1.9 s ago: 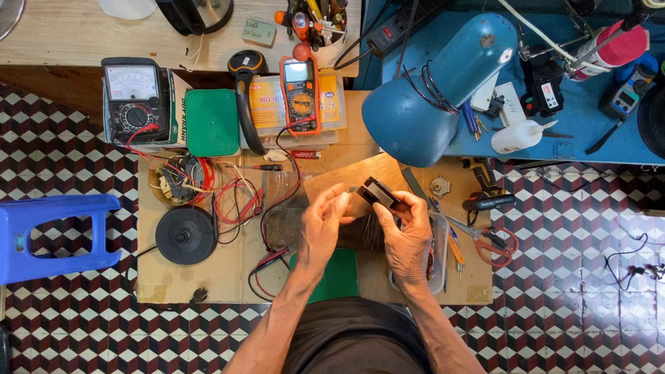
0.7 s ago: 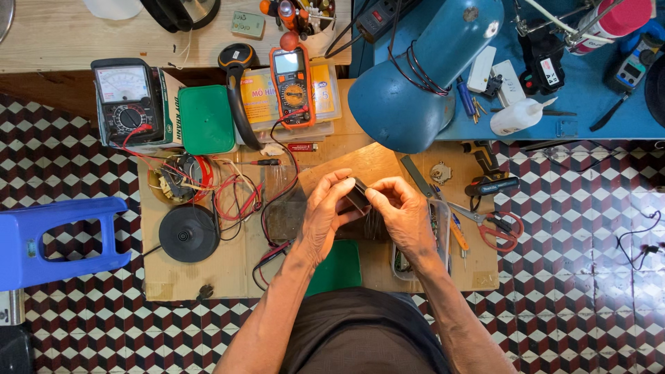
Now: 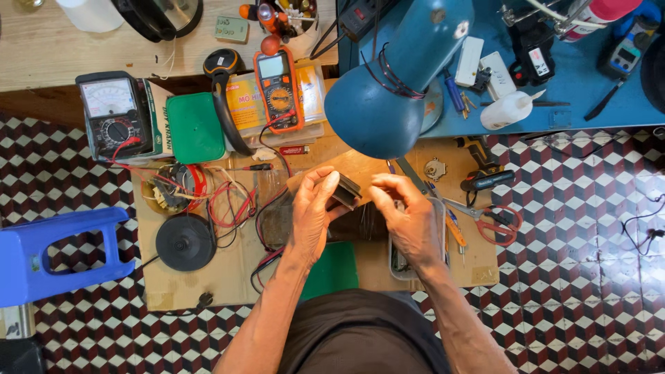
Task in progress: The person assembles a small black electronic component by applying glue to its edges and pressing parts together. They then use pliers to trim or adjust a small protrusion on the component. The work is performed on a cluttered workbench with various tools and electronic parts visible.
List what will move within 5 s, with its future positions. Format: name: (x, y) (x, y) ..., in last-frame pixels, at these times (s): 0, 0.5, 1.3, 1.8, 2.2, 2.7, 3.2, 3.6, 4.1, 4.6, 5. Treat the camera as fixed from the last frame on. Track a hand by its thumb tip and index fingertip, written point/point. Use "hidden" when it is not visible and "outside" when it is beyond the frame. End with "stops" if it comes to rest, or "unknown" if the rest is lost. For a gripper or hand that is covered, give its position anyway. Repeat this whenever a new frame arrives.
small black plastic component: (346, 191) (331, 185) (341, 188) (341, 193) (341, 191) (341, 191) (341, 191) (340, 190) (339, 191) (338, 186) (335, 182)
white glue bottle: (508, 110) (504, 117) (388, 208) (386, 205) (385, 203) (384, 201) (384, 201) (382, 202) (381, 203) (390, 206) (396, 212)
left hand: (331, 178)/(333, 171) (320, 167)/(319, 161) (330, 170)/(326, 169) (336, 169)/(328, 170) (338, 168)/(329, 170) (338, 168)/(329, 170) (337, 169)/(329, 169) (337, 168)/(329, 170) (337, 169)/(328, 170) (334, 164)/(325, 167) (330, 158)/(322, 162)
right hand: (376, 194)/(376, 184) (489, 126)/(529, 116) (375, 230)/(384, 200) (370, 222)/(382, 189) (367, 220)/(379, 189) (366, 216)/(378, 191) (366, 216)/(378, 196) (364, 217)/(377, 192) (362, 216)/(376, 198) (369, 219)/(381, 204) (375, 226)/(384, 202)

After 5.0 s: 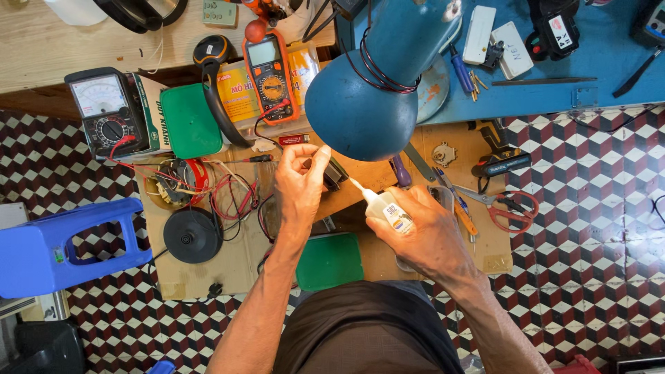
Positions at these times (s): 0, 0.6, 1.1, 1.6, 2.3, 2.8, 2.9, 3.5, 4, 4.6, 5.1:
small black plastic component: (332, 173) (334, 181) (337, 188) (350, 191) (356, 195) (359, 214) stops
white glue bottle: (390, 213) (577, 103) (559, 86) (550, 100) stops
left hand: (325, 148)/(318, 152) (326, 158)/(319, 160) (323, 163)/(326, 166) (331, 175)/(334, 172) (345, 202)/(337, 181) (353, 229)/(351, 199) (352, 229)/(350, 203) (352, 231)/(349, 205) (351, 230)/(345, 204) stops
right hand: (371, 224)/(383, 196) (554, 110)/(599, 100) (528, 107)/(590, 84) (345, 210)/(359, 181) (358, 213)/(363, 188) (365, 227)/(370, 202) (364, 228)/(368, 202) (361, 229)/(362, 206) (362, 228)/(369, 204) (361, 230)/(369, 204) (358, 231)/(359, 205)

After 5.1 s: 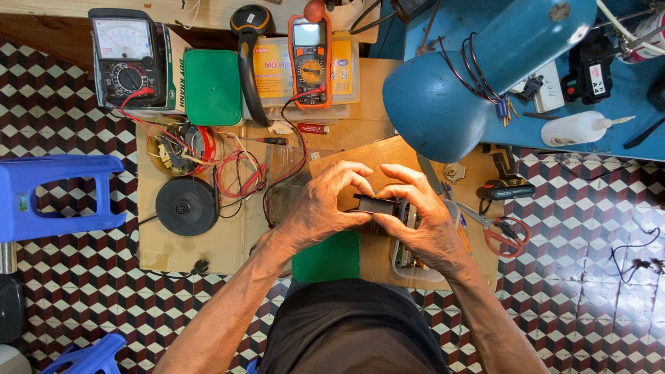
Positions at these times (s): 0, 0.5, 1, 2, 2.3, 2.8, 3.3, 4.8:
small black plastic component: (378, 206) (379, 198) (379, 196) (385, 200) (374, 185) (377, 177) (374, 183) (378, 207)
left hand: (367, 220)/(365, 192) (376, 215)/(366, 192) (376, 209)/(366, 187) (377, 216)/(377, 189) (376, 200)/(367, 180) (375, 191)/(371, 176) (367, 198)/(374, 177) (366, 213)/(372, 191)
right hand: (376, 220)/(381, 194) (384, 209)/(385, 197) (385, 206)/(391, 194) (385, 215)/(390, 190) (383, 207)/(390, 168) (392, 191)/(394, 165) (379, 198)/(381, 173) (398, 193)/(389, 196)

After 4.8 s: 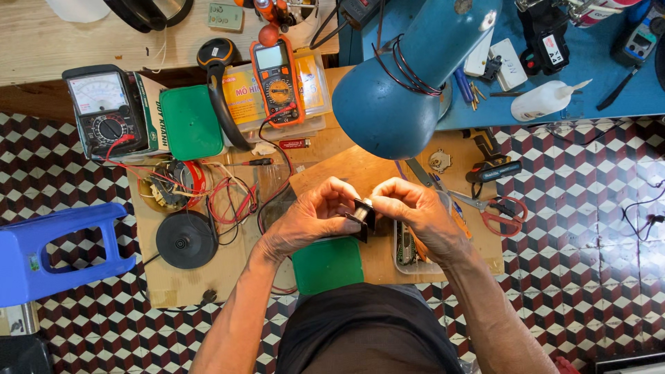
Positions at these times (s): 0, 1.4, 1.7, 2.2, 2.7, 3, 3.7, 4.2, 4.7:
small black plastic component: (363, 217) (366, 214) (370, 200) (320, 161) (297, 165) (313, 186) (85, 285) (80, 251) (78, 205)
left hand: (352, 225)/(355, 202) (356, 222)/(358, 197) (360, 210)/(361, 187) (310, 170)/(299, 147) (279, 178)/(294, 170) (297, 188)/(305, 178) (68, 306)/(70, 279) (60, 267)/(75, 245) (58, 216)/(75, 197)
right hand: (378, 201)/(373, 205) (378, 197)/(374, 198) (393, 187)/(384, 179) (406, 183)/(395, 177) (456, 193)/(439, 186) (456, 178)/(456, 170) (301, 284)/(294, 271) (258, 164)/(263, 156) (268, 151)/(274, 151)

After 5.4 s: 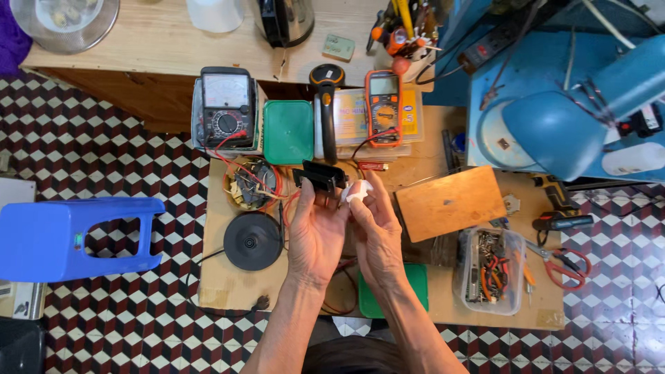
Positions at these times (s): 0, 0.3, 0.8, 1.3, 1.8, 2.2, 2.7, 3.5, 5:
small black plastic component: (321, 177) (391, 184) (446, 182) (467, 189) (467, 187) (449, 186) (435, 183) (443, 186) (474, 226)
crumpled white tissue: (356, 191) (393, 192) (453, 193) (457, 202) (466, 203) (475, 187) (472, 189) (465, 204) hidden
left hand: (304, 187)/(317, 173) (376, 194)/(380, 177) (432, 189)/(434, 174) (451, 198)/(453, 181) (459, 196)/(455, 186) (438, 195)/(442, 190) (425, 190)/(429, 189) (440, 192)/(436, 189) (491, 244)/(475, 221)
right hand: (359, 204)/(362, 181) (415, 199)/(407, 181) (475, 197)/(463, 180) (472, 203)/(459, 190) (478, 218)/(460, 208) (487, 191)/(476, 184) (485, 191)/(482, 188) (483, 192)/(467, 193) (477, 233)/(474, 225)

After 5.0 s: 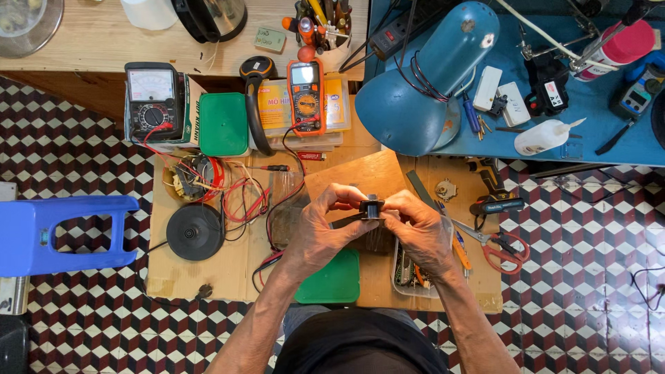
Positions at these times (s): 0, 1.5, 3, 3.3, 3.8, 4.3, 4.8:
left hand: (374, 225)/(363, 203) (366, 223)/(360, 194) (364, 211)/(364, 184) (364, 210)/(365, 188) stops

